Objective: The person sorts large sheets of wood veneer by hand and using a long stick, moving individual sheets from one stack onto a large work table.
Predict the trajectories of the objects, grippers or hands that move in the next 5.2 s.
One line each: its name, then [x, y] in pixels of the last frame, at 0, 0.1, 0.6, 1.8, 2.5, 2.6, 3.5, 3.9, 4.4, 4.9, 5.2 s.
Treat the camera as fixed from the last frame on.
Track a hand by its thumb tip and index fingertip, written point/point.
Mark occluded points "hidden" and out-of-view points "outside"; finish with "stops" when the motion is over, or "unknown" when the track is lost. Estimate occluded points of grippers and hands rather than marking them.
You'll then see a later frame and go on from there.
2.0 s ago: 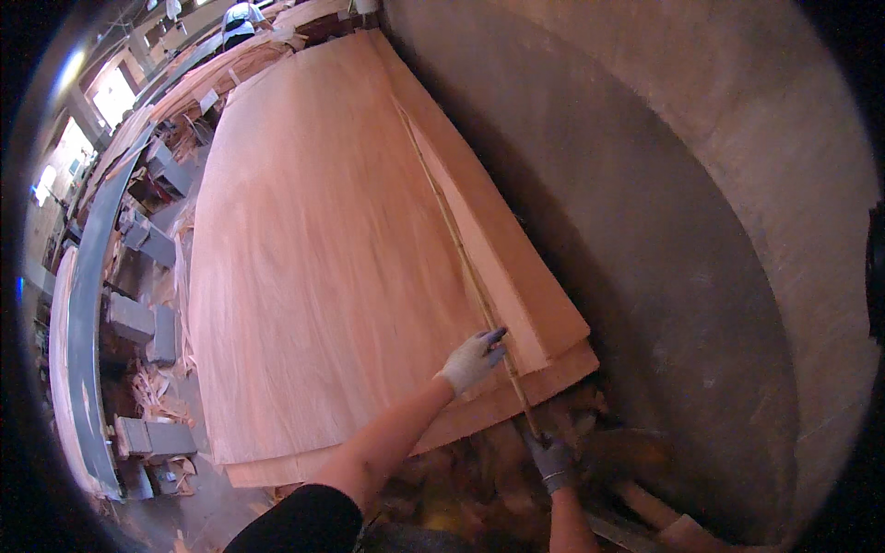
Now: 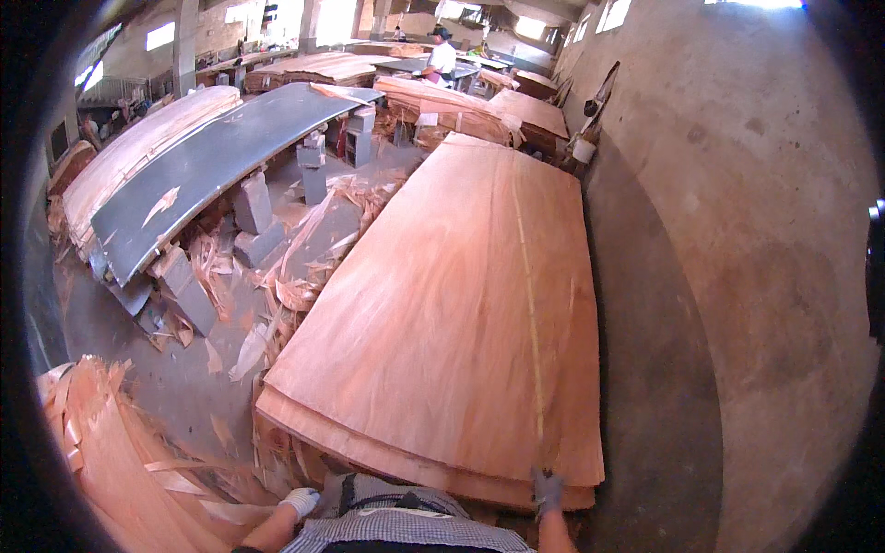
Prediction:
long bamboo stick: [531, 304] [530, 332] [462, 260] [254, 170] [153, 206] [144, 208] [99, 202] [84, 213] [79, 196] [79, 179] [77, 186]
narrow veneer strip: hidden hidden [171, 160] [171, 160] [171, 160] [171, 160] [171, 160] [176, 167] [146, 183] [126, 219] hidden
small black knife: hidden hidden hidden hidden [130, 288] [129, 280] [109, 220] hidden hidden hidden [83, 204]
left hand: [323, 497]/[321, 496] [313, 504]/[310, 502] [339, 464]/[340, 455] [168, 390]/[172, 391] [118, 273]/[124, 271] [105, 273]/[112, 271] [66, 276]/[67, 283] [54, 288]/[54, 295] [51, 260]/[51, 265] [50, 236]/[51, 238] [51, 231]/[52, 233]
right hand: [543, 470]/[544, 474] [537, 516]/[539, 521] [506, 429]/[513, 438] [248, 268]/[249, 274] [133, 265]/[134, 273] [136, 250]/[136, 255] [108, 218]/[109, 217] [123, 214]/[129, 209] [103, 246]/[108, 245] [98, 222]/[101, 221] [82, 205]/[83, 205]

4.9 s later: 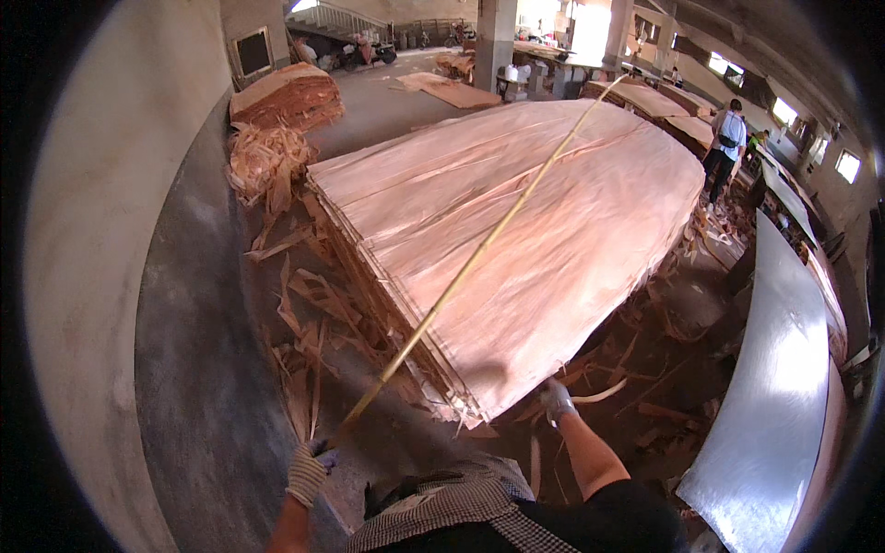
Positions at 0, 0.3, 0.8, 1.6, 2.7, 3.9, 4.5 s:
long bamboo stick: [477, 254] [423, 239] [400, 167] [431, 147] [418, 151] [387, 128] [413, 135]
large split veneer sheet: [512, 194] [512, 194] [512, 194] [512, 194] [424, 141] [365, 143] [358, 125]
small black knife: hidden [463, 318] [468, 311] [438, 299] hidden [322, 202] [324, 225]
left hand: [338, 455]/[335, 447] [301, 374]/[301, 371] [329, 228]/[331, 219] [365, 223]/[373, 222] [366, 168]/[365, 176] [325, 184]/[328, 194] [307, 149]/[308, 154]
right hand: [541, 398]/[541, 393] [462, 324]/[461, 319] [464, 311]/[468, 310] [439, 296]/[450, 301] [333, 233]/[339, 230] [356, 168]/[347, 178] [362, 195]/[353, 202]

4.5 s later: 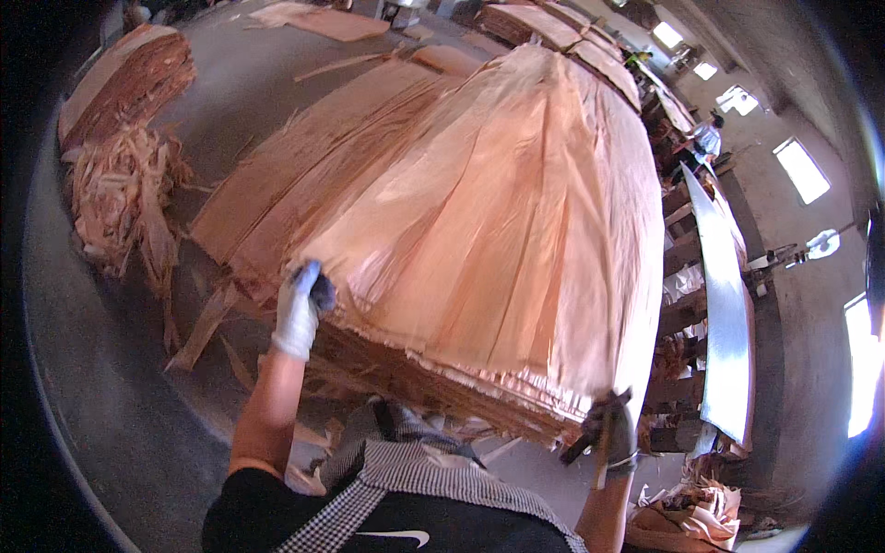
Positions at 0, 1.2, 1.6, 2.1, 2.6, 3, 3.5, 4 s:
long bamboo stick: [613, 263] [721, 413] [754, 411] [767, 421] [766, 401] [762, 377] [754, 374] [754, 377]
large split veneer sheet: [491, 221] [686, 372] [729, 385] [748, 400] [746, 379] [742, 362] [731, 359] [726, 360]
small black knife: [577, 448] [642, 549] [690, 526] [713, 499] [727, 481] [731, 461] hidden hidden
left hand: [318, 263]/[323, 273] [668, 472]/[665, 473] [708, 456]/[706, 458] [738, 453]/[737, 453] [741, 429]/[738, 432] [743, 409]/[742, 412] [728, 403]/[726, 405] [714, 418]/[711, 418]
right hand: [618, 396]/[604, 407] [667, 523]/[665, 526] [704, 507]/[703, 513] [729, 494]/[729, 496] [737, 464]/[735, 466] [738, 444]/[737, 445] [733, 430]/[732, 433] [734, 437]/[733, 438]

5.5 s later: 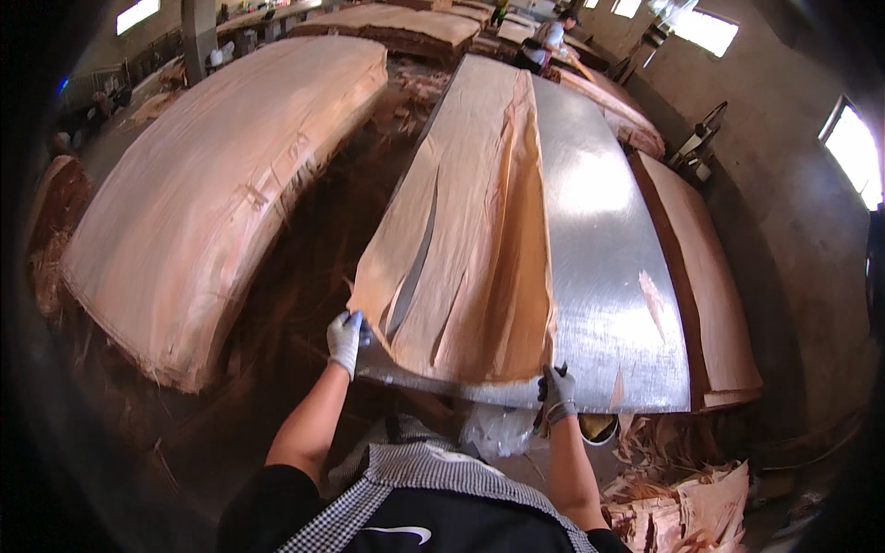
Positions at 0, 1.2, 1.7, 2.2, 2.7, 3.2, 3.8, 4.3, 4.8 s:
long bamboo stick: [548, 235] [555, 250] [555, 247] [577, 247] [575, 251] [558, 275] [581, 287] [574, 311] [574, 331]
large split veneer sheet: [477, 228] [477, 255] [471, 234] [477, 216] [476, 217] [478, 236] [483, 235] [483, 249] [494, 273]
left hand: [362, 312]/[365, 319] [406, 371]/[389, 338] [432, 384]/[418, 352] [431, 382]/[415, 350] [441, 378]/[432, 350] [454, 358]/[444, 331] [449, 338]/[436, 314] [487, 334]/[472, 314] [573, 354]/[569, 344]
right hand: [550, 368]/[550, 377] [549, 401]/[556, 400] [524, 425]/[525, 430] [557, 388]/[563, 386] [555, 390]/[556, 389] [524, 419]/[528, 418] [544, 436]/[544, 434] [536, 445]/[534, 442] [534, 444]/[528, 443]

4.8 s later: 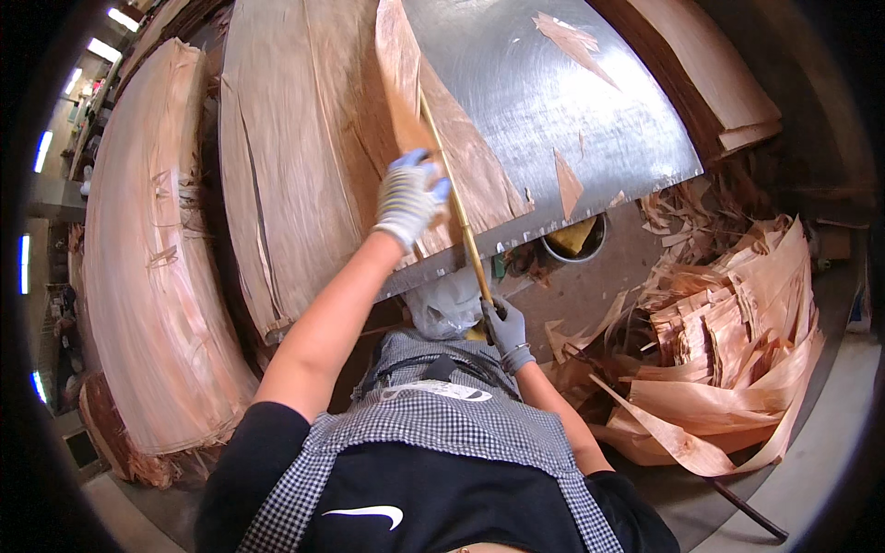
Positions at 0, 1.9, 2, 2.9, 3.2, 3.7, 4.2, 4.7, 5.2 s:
long bamboo stick: [440, 149] [353, 173] stops
large split veneer sheet: [346, 138] [368, 166] [368, 166] [368, 166] [368, 166] [368, 166] [375, 143] [382, 155] [382, 155]
white tape strip: hidden hidden hidden [470, 253] [555, 275] [627, 265] [597, 315] [581, 279] [582, 280]
left hand: [443, 185]/[435, 175] [395, 362]/[390, 345] [399, 362]/[395, 346] [541, 270]/[544, 255] [559, 286]/[555, 278] [560, 255]/[562, 242] [592, 203]/[562, 169] [583, 220]/[570, 187] [595, 290]/[588, 270]
right hand: [484, 305]/[482, 303] [476, 326]/[477, 314] [473, 326]/[474, 315] [560, 283]/[559, 286] [574, 260]/[574, 264] [666, 292]/[670, 296] [622, 334]/[624, 329] [601, 295]/[603, 289] [599, 276]/[599, 266]

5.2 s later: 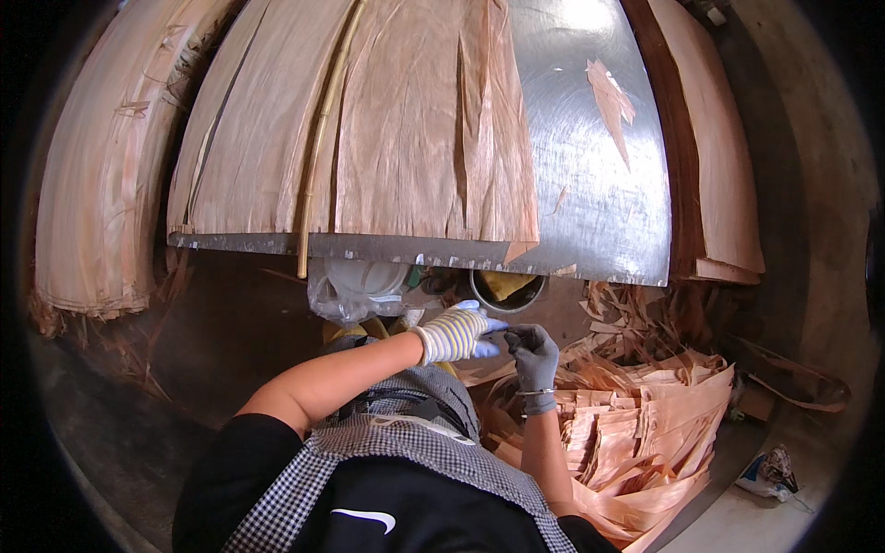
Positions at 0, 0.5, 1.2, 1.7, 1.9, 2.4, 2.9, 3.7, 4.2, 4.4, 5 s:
large split veneer sheet: [366, 111] [366, 111] [366, 111] [366, 111] [366, 111] [324, 56] [315, 59] [319, 53] [317, 46] [317, 46] [327, 56]
white tape strip: [491, 333] [481, 297] [491, 241] [503, 249] [470, 299] [301, 259] [262, 175] [259, 137] [266, 133] [264, 132] [273, 139]
small black knife: hidden [503, 335] [480, 161] hidden hidden hidden [260, 156] [268, 126] [256, 90] [255, 89] hidden
left hand: [500, 350]/[502, 326] [494, 222]/[488, 193] [461, 194]/[462, 172] [471, 192]/[467, 170] [342, 171]/[329, 142] [241, 164]/[214, 155] [240, 168]/[221, 152] [243, 143]/[227, 124] [242, 144]/[226, 124] [242, 144]/[227, 124] [242, 126]/[242, 105]
right hand: [511, 337]/[516, 328] [538, 285]/[531, 278] [468, 164]/[481, 169] [495, 184]/[496, 187] [483, 226]/[482, 223] [310, 220]/[313, 217] [249, 141]/[254, 143] [242, 96]/[248, 100] [239, 103]/[255, 107] [238, 103]/[254, 107] [257, 102]/[271, 100]

